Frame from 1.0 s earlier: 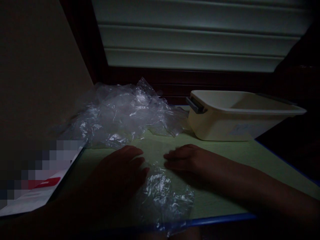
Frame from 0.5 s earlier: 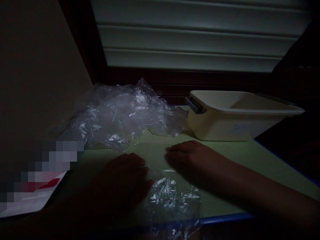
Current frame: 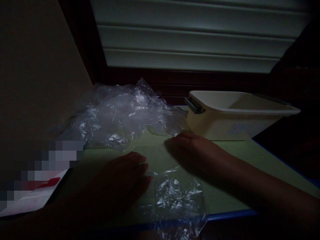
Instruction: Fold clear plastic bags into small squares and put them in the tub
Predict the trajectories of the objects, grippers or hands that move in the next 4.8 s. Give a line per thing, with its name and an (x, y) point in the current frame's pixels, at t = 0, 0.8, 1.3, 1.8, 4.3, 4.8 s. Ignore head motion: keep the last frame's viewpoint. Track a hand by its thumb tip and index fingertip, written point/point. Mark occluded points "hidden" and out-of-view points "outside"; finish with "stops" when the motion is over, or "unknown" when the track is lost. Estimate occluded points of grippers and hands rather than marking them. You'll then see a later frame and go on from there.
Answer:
clear plastic bag: (171, 185) (172, 182) (169, 178) (170, 182) (174, 187) (174, 185)
left hand: (150, 172)/(148, 176) (145, 166)/(148, 165) unknown
right hand: (176, 148)/(172, 151) (180, 138)/(172, 139) (182, 134)/(176, 134) (175, 146)/(171, 130) (192, 159)/(181, 157) (181, 152)/(182, 154)

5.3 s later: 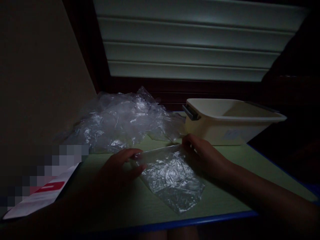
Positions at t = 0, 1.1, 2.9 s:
clear plastic bag: (170, 176) (165, 175) (156, 171)
left hand: (143, 163)/(141, 154) (137, 162)/(139, 161) (126, 175)/(143, 172)
right hand: (185, 148)/(184, 150) (178, 156)/(178, 158) (159, 185)/(152, 171)

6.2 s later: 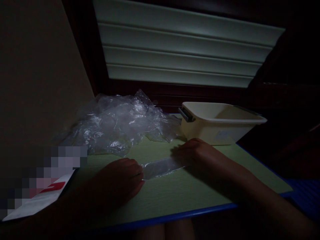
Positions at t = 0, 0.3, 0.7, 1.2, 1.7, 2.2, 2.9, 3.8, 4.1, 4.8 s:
clear plastic bag: (162, 167) (146, 170) (160, 169) (161, 164) (158, 166) (159, 170) (157, 166) (158, 160) stops
left hand: (139, 179)/(138, 185) (142, 179)/(141, 183) (144, 179)/(144, 182) (141, 183)/(141, 185) (136, 181)/(143, 185) (136, 186)/(156, 187) (149, 175)/(153, 181) (152, 167)/(148, 178) (152, 166)/(147, 177) (151, 170)/(158, 171)
right hand: (181, 158)/(174, 158) (151, 204)/(146, 166) (174, 196)/(167, 163) (187, 171)/(177, 163) (171, 179)/(160, 175) (173, 175)/(163, 172) (169, 172)/(163, 176) (164, 168)/(163, 168) (162, 168)/(164, 156) (163, 171)/(161, 171)

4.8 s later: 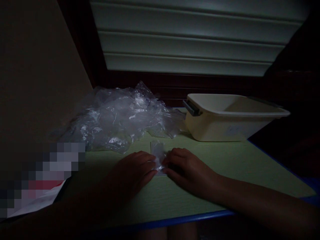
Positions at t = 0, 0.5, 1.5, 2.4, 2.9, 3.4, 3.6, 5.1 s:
clear plastic bag: (158, 159) (159, 159) (158, 158) (161, 161) (155, 164) (153, 163) (151, 166) (149, 152)
left hand: (152, 168)/(160, 170) (151, 167)/(157, 170) (147, 163)/(153, 164) (150, 163)/(151, 167) (144, 164)/(152, 154) (140, 166)/(148, 170) (134, 168)/(149, 170) unknown
right hand: (165, 169)/(162, 169) (169, 167)/(161, 167) (169, 163)/(163, 169) (165, 166)/(161, 161) (165, 164)/(159, 162) (166, 164)/(155, 162) (166, 160)/(158, 159) (151, 153)/(160, 150)

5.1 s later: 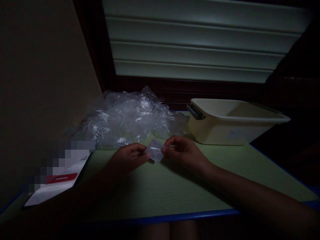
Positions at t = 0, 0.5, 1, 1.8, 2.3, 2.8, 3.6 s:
right hand: (159, 151)/(165, 150) (158, 152)/(162, 147) (161, 151)/(164, 150) (205, 98)/(206, 97) (201, 116)/(204, 119) unknown

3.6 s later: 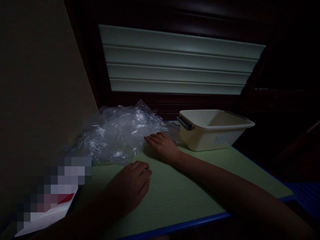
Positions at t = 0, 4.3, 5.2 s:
clear plastic bag: hidden (168, 187) (172, 193)
left hand: (146, 178)/(152, 178) (138, 161)/(135, 158) (146, 183)/(152, 167)
right hand: (151, 145)/(144, 141) (170, 150)/(171, 149) (163, 174)/(160, 158)

